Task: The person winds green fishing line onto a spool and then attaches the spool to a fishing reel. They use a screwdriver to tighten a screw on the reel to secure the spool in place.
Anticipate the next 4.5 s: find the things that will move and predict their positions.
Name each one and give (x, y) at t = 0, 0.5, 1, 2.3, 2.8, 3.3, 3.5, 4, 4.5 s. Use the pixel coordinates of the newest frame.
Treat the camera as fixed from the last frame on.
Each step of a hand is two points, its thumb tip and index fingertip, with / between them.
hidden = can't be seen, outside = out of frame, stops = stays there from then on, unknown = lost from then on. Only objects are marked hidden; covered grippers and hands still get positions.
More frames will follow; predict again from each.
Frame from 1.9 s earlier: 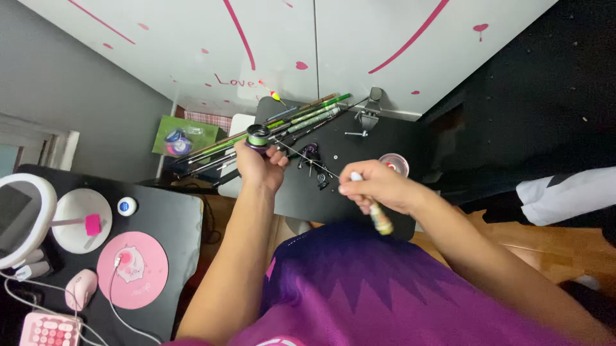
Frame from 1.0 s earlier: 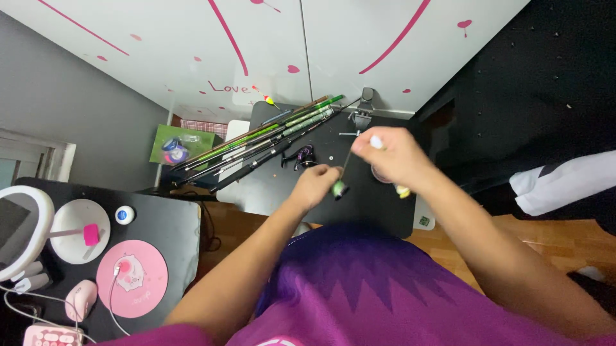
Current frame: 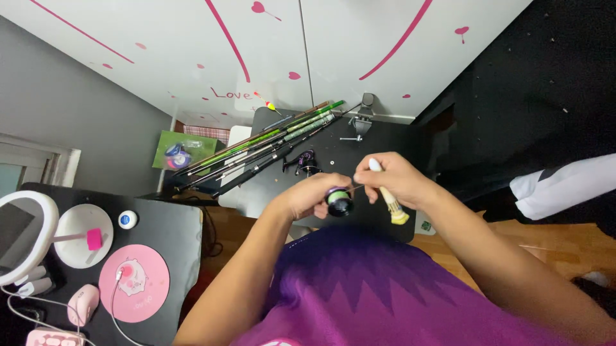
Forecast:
black and purple spool with green line: (339, 201) (282, 168) (321, 125) (281, 140) (233, 135) (342, 193) (359, 207) (326, 127) (344, 139)
yellow and white pen: (388, 194) (409, 188) (371, 203) (394, 193) (410, 191) (412, 183) (448, 157) (370, 203) (390, 174)
left hand: (346, 180)/(347, 197) (283, 141)/(295, 160) (301, 112)/(317, 134) (270, 134)/(283, 144) (223, 135)/(238, 142) (342, 178)/(335, 182) (361, 189)/(358, 193) (309, 116)/(323, 128) (334, 129)/(349, 145)
right hand: (359, 177)/(359, 179) (404, 160)/(412, 168) (338, 189)/(338, 193) (400, 158)/(391, 174) (379, 162)/(372, 167) (382, 166)/(381, 171) (432, 120)/(429, 124) (346, 203)/(346, 205) (368, 160)/(369, 156)

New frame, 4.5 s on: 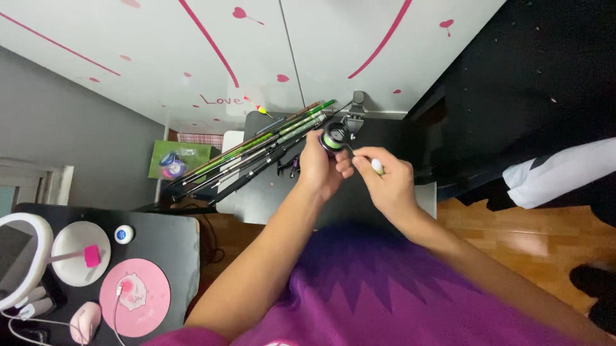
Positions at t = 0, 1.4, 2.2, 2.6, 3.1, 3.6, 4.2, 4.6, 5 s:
black and purple spool with green line: (334, 137) (191, 139) (203, 139) (323, 207) (189, 64) (319, 139) (334, 170) (279, 103) (356, 175)
yellow and white pen: (381, 171) (421, 190) (438, 209) (531, 113) (433, 176) (443, 153) (434, 165) (369, 210) (427, 129)
left hand: (324, 128)/(339, 144) (191, 143)/(199, 144) (184, 139)/(207, 143) (331, 191)/(331, 197) (166, 55)/(202, 75) (310, 121)/(307, 129) (321, 140)/(335, 152) (261, 93)/(276, 107) (349, 153)/(348, 161)
right hand: (358, 158)/(359, 154) (397, 160)/(394, 170) (404, 216)/(402, 223) (537, 54)/(526, 62) (397, 153)/(395, 155) (417, 148)/(406, 144) (406, 140)/(404, 141) (340, 212)/(340, 213) (396, 103)/(390, 106)

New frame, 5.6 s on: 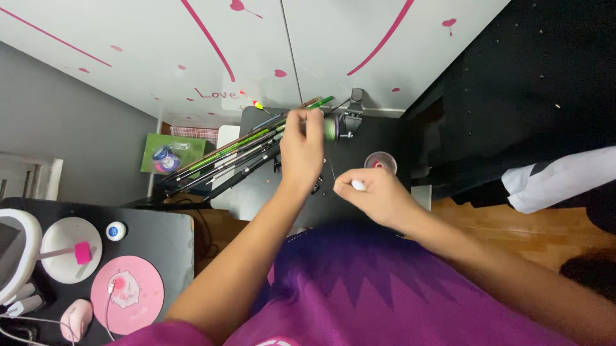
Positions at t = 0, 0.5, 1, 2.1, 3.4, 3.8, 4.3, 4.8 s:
black and purple spool with green line: (329, 128) (325, 172) (268, 170) (201, 191) (179, 87) (312, 177) (255, 105) (314, 117)
yellow and white pen: (370, 190) (420, 197) (423, 187) (477, 162) (404, 220) (533, 113) (455, 165) (420, 191)
left hand: (316, 112)/(315, 119) (335, 165)/(322, 161) (273, 160)/(264, 159) (203, 176)/(195, 178) (165, 91)/(182, 97) (316, 158)/(308, 165) (237, 78)/(266, 105) (297, 103)/(294, 111)
right hand: (339, 190)/(339, 192) (378, 167)/(391, 175) (404, 165)/(416, 172) (452, 143)/(458, 143) (379, 222)/(371, 223) (522, 67)/(518, 85) (436, 133)/(436, 134) (384, 184)/(377, 186)

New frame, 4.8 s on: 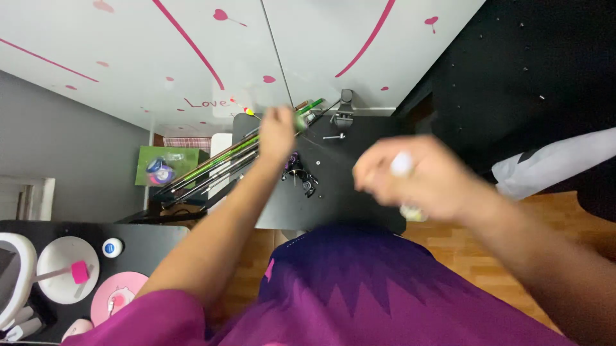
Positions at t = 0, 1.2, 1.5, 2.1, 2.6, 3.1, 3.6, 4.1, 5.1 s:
black and purple spool with green line: (302, 119) (347, 181) (346, 146) (339, 198) (309, 183) (272, 181) (246, 183) (243, 195) (234, 207)
yellow and white pen: (408, 188) (421, 123) (379, 164) (391, 194) (401, 199) (413, 188) (447, 165) (457, 144) (511, 119)
left hand: (285, 106)/(283, 114) (345, 160)/(338, 168) (330, 121)/(342, 139) (346, 187)/(334, 185) (312, 169)/(301, 169) (275, 168)/(264, 169) (248, 170)/(237, 170) (246, 181)/(236, 183) (235, 192)/(225, 197)
right hand: (372, 183)/(365, 185) (391, 112)/(390, 112) (365, 164)/(359, 152) (353, 188)/(356, 191) (390, 188)/(391, 185) (404, 178)/(404, 178) (437, 155)/(431, 154) (449, 129)/(449, 136) (507, 101)/(499, 106)

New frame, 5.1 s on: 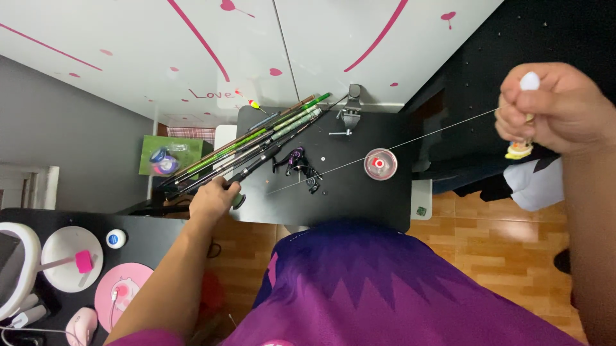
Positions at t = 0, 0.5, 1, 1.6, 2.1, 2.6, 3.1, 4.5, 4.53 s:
black and purple spool with green line: (236, 199) (203, 218) (208, 217) (318, 136) (311, 140) (310, 124) (296, 126) (331, 169) (332, 171)
yellow and white pen: (524, 117) hidden hidden (349, 183) (356, 159) (315, 174) stops
left hand: (236, 184)/(227, 188) (201, 204)/(190, 208) (205, 202)/(204, 224) (306, 113)/(308, 138) (298, 120)/(303, 146) (299, 114)/(312, 136) (278, 119)/(292, 132) (328, 146)/(324, 153) (328, 147)/(327, 154)

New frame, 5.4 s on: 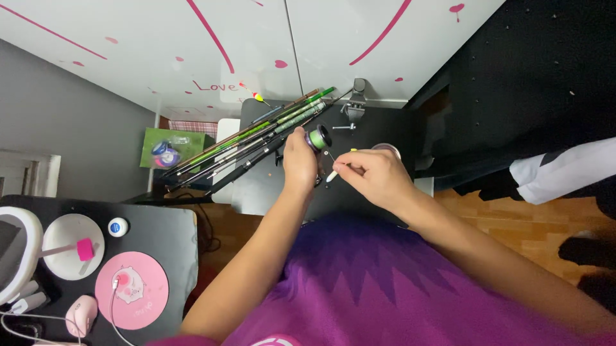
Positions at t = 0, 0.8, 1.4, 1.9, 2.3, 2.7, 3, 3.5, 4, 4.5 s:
black and purple spool with green line: (319, 138) (328, 144) (326, 147) (337, 171) (325, 160) (320, 153) (325, 158) (334, 179) (327, 173) (317, 158)
left hand: (299, 128)/(314, 143) (313, 125)/(329, 142) (310, 132)/(311, 139) (335, 147)/(333, 158) (317, 138)/(328, 155) (304, 141)/(316, 161) (315, 147)/(312, 150) (332, 157)/(325, 164) (326, 151)/(329, 168) (308, 144)/(312, 165)
right hand: (338, 167)/(340, 165) (351, 149)/(348, 149) (340, 165)/(341, 163) (348, 158)/(347, 157) (347, 161)/(345, 161) (338, 171)/(337, 170) (337, 174)/(337, 173) (341, 170)/(343, 169) (345, 167)/(343, 167) (338, 178)/(336, 174)

